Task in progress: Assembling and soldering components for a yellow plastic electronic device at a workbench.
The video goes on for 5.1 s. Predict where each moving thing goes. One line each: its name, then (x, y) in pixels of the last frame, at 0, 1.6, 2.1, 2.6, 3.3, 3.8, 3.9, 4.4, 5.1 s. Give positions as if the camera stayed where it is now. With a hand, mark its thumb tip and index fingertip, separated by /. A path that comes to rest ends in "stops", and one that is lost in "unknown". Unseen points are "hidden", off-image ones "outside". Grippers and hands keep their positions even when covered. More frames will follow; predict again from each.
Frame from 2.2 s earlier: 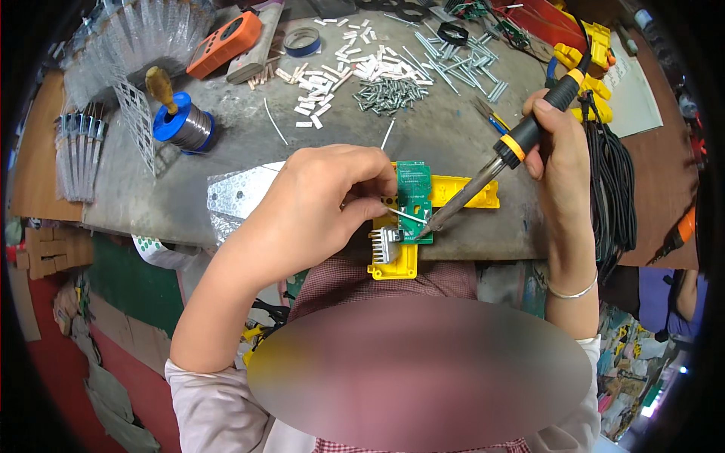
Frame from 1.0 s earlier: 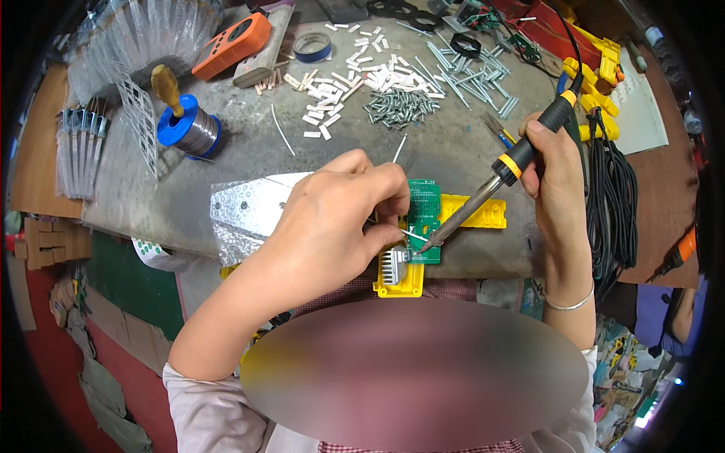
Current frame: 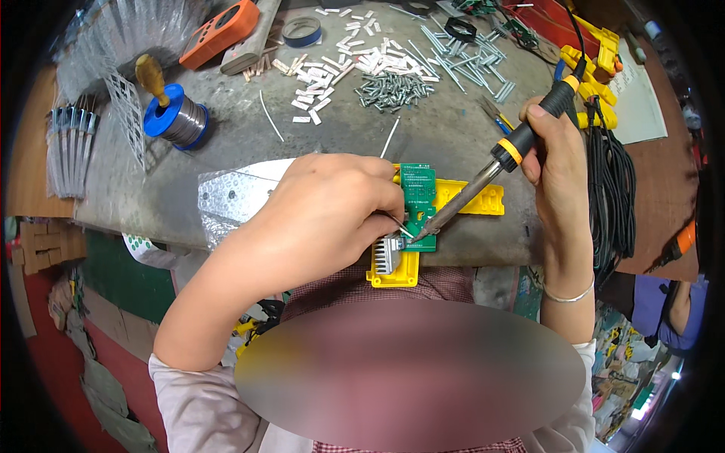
black and yellow soldering iron: (510, 152) (532, 155) (535, 152) (541, 142) (526, 143) (521, 140) (521, 136) (518, 130) (515, 130)
green circuit board with heat sink: (419, 207) (419, 207) (419, 207) (419, 207) (419, 207) (419, 207) (416, 212) (406, 190) (416, 195)
white insulated wire: (390, 138) (390, 138) (390, 138) (390, 138) (418, 219) (403, 179) (403, 179) (403, 179) (412, 214)
left hand: (383, 223)/(388, 213) (384, 228)/(387, 219) (381, 228)/(388, 219) (373, 186)/(354, 157) (400, 216)/(405, 208) (403, 302)/(407, 248) (388, 290)/(401, 245) (388, 267)/(400, 221) (389, 215)/(397, 206)
right hand: (533, 103)/(521, 120) (559, 107)/(546, 114) (561, 104)/(549, 113) (565, 96)/(553, 107) (547, 95)/(535, 105) (541, 94)/(526, 101) (541, 92)/(525, 98) (539, 87)/(523, 97) (534, 87)/(519, 98)

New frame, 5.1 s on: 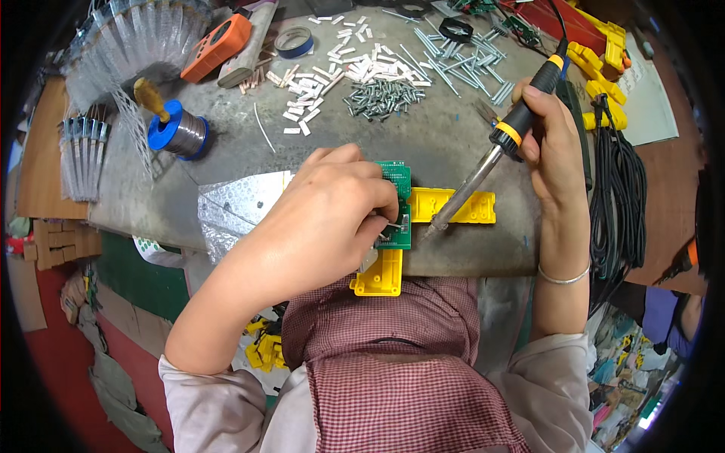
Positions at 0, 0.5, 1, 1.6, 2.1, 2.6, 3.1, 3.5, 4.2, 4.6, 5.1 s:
black and yellow soldering iron: (507, 135) (500, 135) (496, 138) (493, 140) (496, 137) (508, 137) (521, 135) (547, 60) outside outside outside
bundled black power cord: (606, 202) (606, 202) (606, 202) (606, 202) (606, 202) (606, 202) (606, 202) (606, 202) (606, 202) (606, 202) (661, 204)
right hand: (526, 87)/(513, 100) (518, 88)/(508, 103) (514, 92)/(505, 102) (511, 92)/(502, 102) (513, 92)/(504, 100) (524, 91)/(513, 99) (542, 89)/(529, 94) (577, 26)/(567, 33) outside (653, 202)/(653, 195) (604, 200)/(616, 198)

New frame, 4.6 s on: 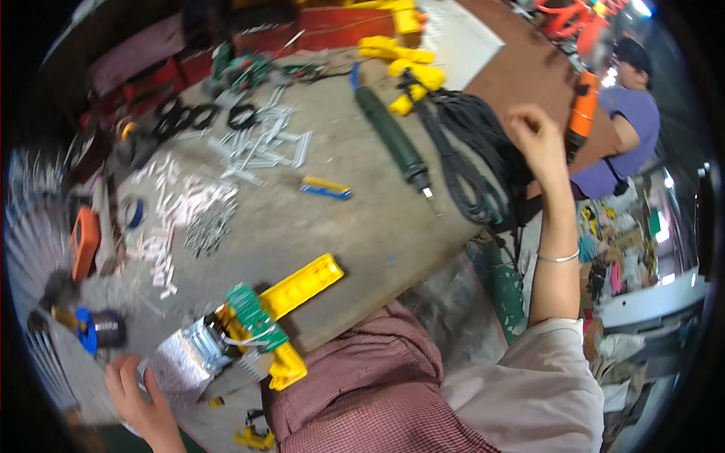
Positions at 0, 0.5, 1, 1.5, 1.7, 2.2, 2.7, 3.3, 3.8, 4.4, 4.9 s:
bundled black power cord: (462, 168) (455, 139) (314, 20) (278, 95) (272, 103) (283, 115) (269, 110) (271, 105) (270, 102) (263, 106) (259, 117)
blue and yellow thread snips: (322, 188) (322, 188) (322, 188) (322, 188) (322, 188) (322, 188) (322, 188) (340, 156) (333, 258) (359, 238) (379, 223)
left hand: (140, 377)/(131, 365) (259, 353)/(270, 340) (307, 183)/(320, 177) (289, 210)/(289, 196) (287, 220)/(271, 194) (324, 282)/(332, 264) (313, 282)/(314, 273) (297, 259)/(291, 260) (297, 243)/(296, 238) (294, 250)/(287, 245) (293, 287)/(295, 274)
right hand: (502, 123)/(499, 116) (451, 161)/(464, 149) (285, 33)/(287, 39) (330, 195)/(324, 220) (338, 272)/(349, 293) (358, 284)/(358, 295) (363, 273)/(367, 276) (326, 178)/(322, 157) (325, 225)/(320, 261) (355, 197)/(358, 229) (355, 213)/(350, 194)

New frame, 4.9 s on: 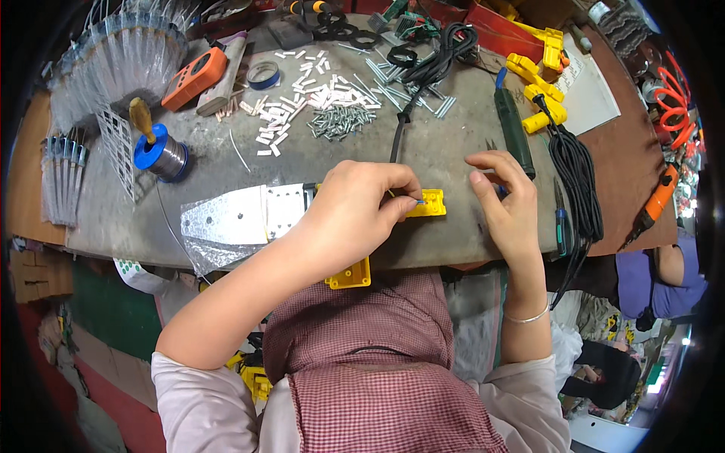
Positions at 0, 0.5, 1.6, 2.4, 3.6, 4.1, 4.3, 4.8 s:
black and yellow soldering iron: (313, 7) hidden (527, 95) (498, 150) (499, 163) (489, 177) stops
blue and yellow thread snips: (498, 188) hidden (495, 171) stops
strand of solder wire: (170, 226) (170, 226) hidden (418, 223) (412, 228) (407, 224) (408, 223) hidden
left hand: (400, 205)/(406, 196) (240, 311)/(243, 294) (384, 209)/(393, 192) (406, 207)/(406, 189) (382, 211)/(391, 191) (386, 214)/(391, 193) (390, 215)/(393, 193) (253, 171)/(253, 151)
right hand: (478, 174)/(479, 159) (474, 152)/(469, 145) (534, 69)/(537, 46) (509, 107)/(503, 114) (511, 123)/(508, 130) (498, 139)/(502, 145) stops

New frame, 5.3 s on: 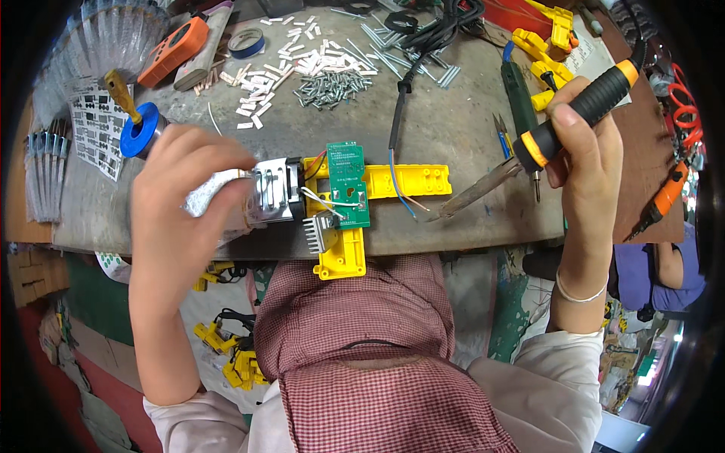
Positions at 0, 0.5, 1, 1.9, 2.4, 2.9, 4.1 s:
black and yellow soldering iron: (534, 151) (556, 133) (529, 108) (455, 112) (439, 116) (435, 114) (453, 111)
bundled black power cord: (439, 29) (447, 28) (442, 21) (424, 29) (427, 26) stops
left hand: (233, 187)/(237, 161) (395, 197)/(409, 184) (348, 155)/(355, 141) (321, 179)/(317, 177) (321, 180)/(319, 178) (319, 188)/(319, 181) (317, 189)/(321, 179)
right hand: (552, 104)/(547, 111) (572, 87)/(566, 98) (544, 67)/(533, 74) (469, 71)/(462, 83) (452, 75)/(447, 88) (451, 72)/(446, 87) (465, 70)/(461, 86)

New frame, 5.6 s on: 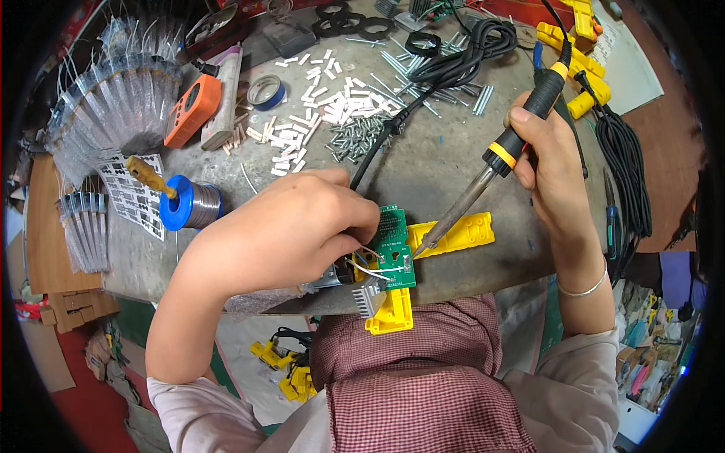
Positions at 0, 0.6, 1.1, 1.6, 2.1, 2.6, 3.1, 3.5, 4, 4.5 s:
black and yellow soldering iron: (503, 154) (496, 157) (479, 151) (472, 145) (471, 143) (473, 142) (471, 143) (461, 140) (477, 133) outside
green circuit board with heat sink: (393, 247) (393, 247) (398, 258) (398, 254) (403, 254) (404, 255) (405, 256) (403, 258) (404, 257) (406, 265)
bundled black power cord: (462, 61) (463, 62) (466, 66) (462, 66) (461, 66) (459, 65) (460, 64) (459, 66) (458, 67) (442, 68)
left hand: (342, 250)/(358, 236) (339, 260)/(362, 254) (340, 256)/(357, 251) (376, 237)/(385, 231) (381, 241)/(389, 230) (385, 240)/(389, 230) (387, 244)/(390, 232) (389, 243)/(392, 231) (390, 241)/(393, 232) (393, 244)/(395, 237)
right hand: (514, 105)/(509, 119) (503, 110)/(501, 122) (484, 108)/(483, 126) (474, 103)/(479, 127) (474, 99)/(479, 129) (475, 99)/(479, 127) (472, 99)/(476, 124) (457, 96)/(463, 117) (474, 87)/(483, 110) outside

